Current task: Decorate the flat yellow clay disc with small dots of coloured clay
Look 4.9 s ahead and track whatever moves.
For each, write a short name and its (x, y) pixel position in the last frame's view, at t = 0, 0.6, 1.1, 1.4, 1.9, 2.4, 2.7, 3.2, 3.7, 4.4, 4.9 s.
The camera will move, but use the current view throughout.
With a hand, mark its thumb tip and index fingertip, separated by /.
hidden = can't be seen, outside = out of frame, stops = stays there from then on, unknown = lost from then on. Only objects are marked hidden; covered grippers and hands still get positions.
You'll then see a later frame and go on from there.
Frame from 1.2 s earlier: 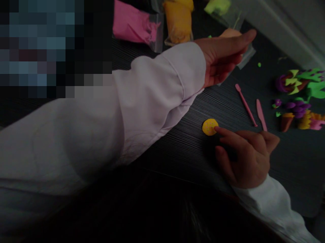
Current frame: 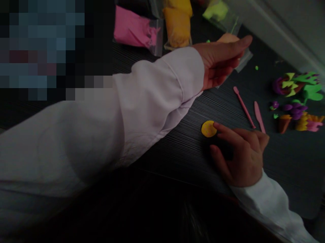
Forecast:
left hand: (262, 35)/(242, 58) (261, 34)/(241, 58) (259, 36)/(242, 58) (255, 33)/(242, 57) (248, 38)/(241, 57) (254, 29)/(233, 58) (254, 29)/(233, 59) (255, 20)/(231, 57) (263, 18)/(228, 62) (249, 69)/(249, 58) (245, 79)/(243, 61)
right hand: (212, 147)/(219, 133) (208, 150)/(216, 135) (208, 151)/(215, 136) (211, 152)/(218, 146) (210, 153)/(216, 145) (224, 150)/(228, 141) (221, 148)/(221, 141) (218, 149)/(222, 140) (253, 131)/(256, 118) (262, 90)/(261, 83) (246, 88)/(244, 79)

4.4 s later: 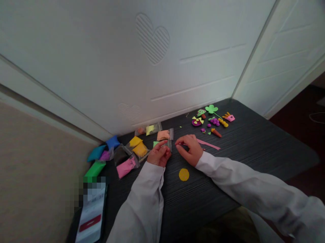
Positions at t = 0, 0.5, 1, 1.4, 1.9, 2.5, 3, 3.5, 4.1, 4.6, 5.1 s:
zip bag of light green clay: (158, 144) (158, 144) (158, 144) (165, 149) (169, 152) (170, 153) (171, 154) (172, 156) (170, 157) (167, 161) (157, 154)
left hand: (167, 149)/(166, 142) (171, 149)/(168, 141) (167, 150)/(166, 141) (170, 155)/(168, 143) (177, 157)/(169, 142) (179, 157)/(171, 143) (180, 158)/(172, 143) (182, 160)/(175, 145) (175, 153)/(173, 146) (168, 149)/(172, 150) (151, 142)/(160, 144)

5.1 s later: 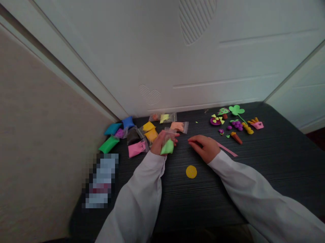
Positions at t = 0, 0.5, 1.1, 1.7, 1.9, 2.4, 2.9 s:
zip bag of light green clay: (168, 144) (163, 141) (172, 143) (179, 142) (181, 143) (182, 135) (181, 140)
left hand: (165, 130)/(173, 134) (157, 127)/(169, 129) (177, 140)/(171, 128) (186, 150)/(183, 131) (188, 153)/(188, 134) (186, 149)/(184, 154) (186, 152)/(184, 158)
right hand: (191, 144)/(188, 142) (187, 150)/(186, 149) (190, 145)/(189, 145) (193, 140)/(189, 138) (190, 145)/(187, 146) (189, 149)/(187, 150) (191, 144)/(193, 145)

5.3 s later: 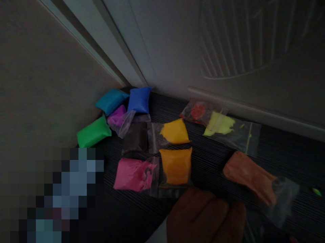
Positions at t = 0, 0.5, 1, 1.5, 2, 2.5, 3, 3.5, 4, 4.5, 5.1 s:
left hand: (240, 219)/(245, 207) (243, 213)/(244, 220) outside/(271, 240) outside unknown

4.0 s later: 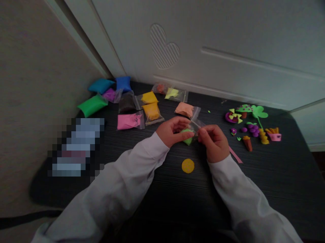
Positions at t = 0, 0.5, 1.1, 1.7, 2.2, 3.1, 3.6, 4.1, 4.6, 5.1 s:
zip bag of light green clay: (189, 134) (193, 128) (194, 131) (194, 125) (187, 124) (185, 126) (185, 129) (185, 128) (189, 126) (190, 125)
left hand: (194, 136)/(192, 126) (191, 135)/(189, 135) (191, 133)/(191, 132) (192, 133)/(192, 126) (186, 133)/(185, 118) (178, 128)/(184, 119) (177, 127)/(184, 114) (178, 125)/(179, 112) (182, 123)/(177, 113) (183, 121)/(183, 122)
right hand: (201, 132)/(200, 133) (191, 138)/(190, 132) (192, 138)/(189, 135) (191, 139)/(188, 135) (197, 136)/(195, 130) (200, 134)/(198, 132) (199, 135)/(196, 133) (201, 134)/(197, 132) (197, 138)/(204, 137) (198, 138)/(205, 139)

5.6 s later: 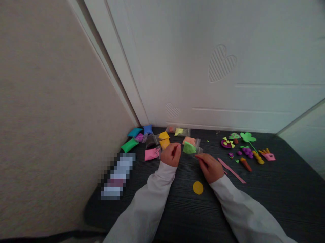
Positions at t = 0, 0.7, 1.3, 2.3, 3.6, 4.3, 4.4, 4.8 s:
zip bag of light green clay: (191, 148) (182, 143) stops
zip bag of pink clay: (153, 154) (156, 152) (154, 151) (191, 158) (193, 150) (192, 151) (192, 153) (194, 155)
left hand: (180, 147)/(181, 145) (162, 157)/(158, 150) (151, 144)/(151, 146) (195, 159)/(193, 157) (191, 152)/(184, 142) (194, 158)/(192, 161) (192, 158)/(192, 162) (193, 162)/(193, 167)
right hand: (199, 160)/(193, 156) (197, 155)/(193, 153) (200, 155)/(196, 154) (198, 157)/(198, 155) (199, 158)/(201, 160) (197, 164)/(195, 165) (197, 164)/(195, 166) (202, 158)/(201, 160)

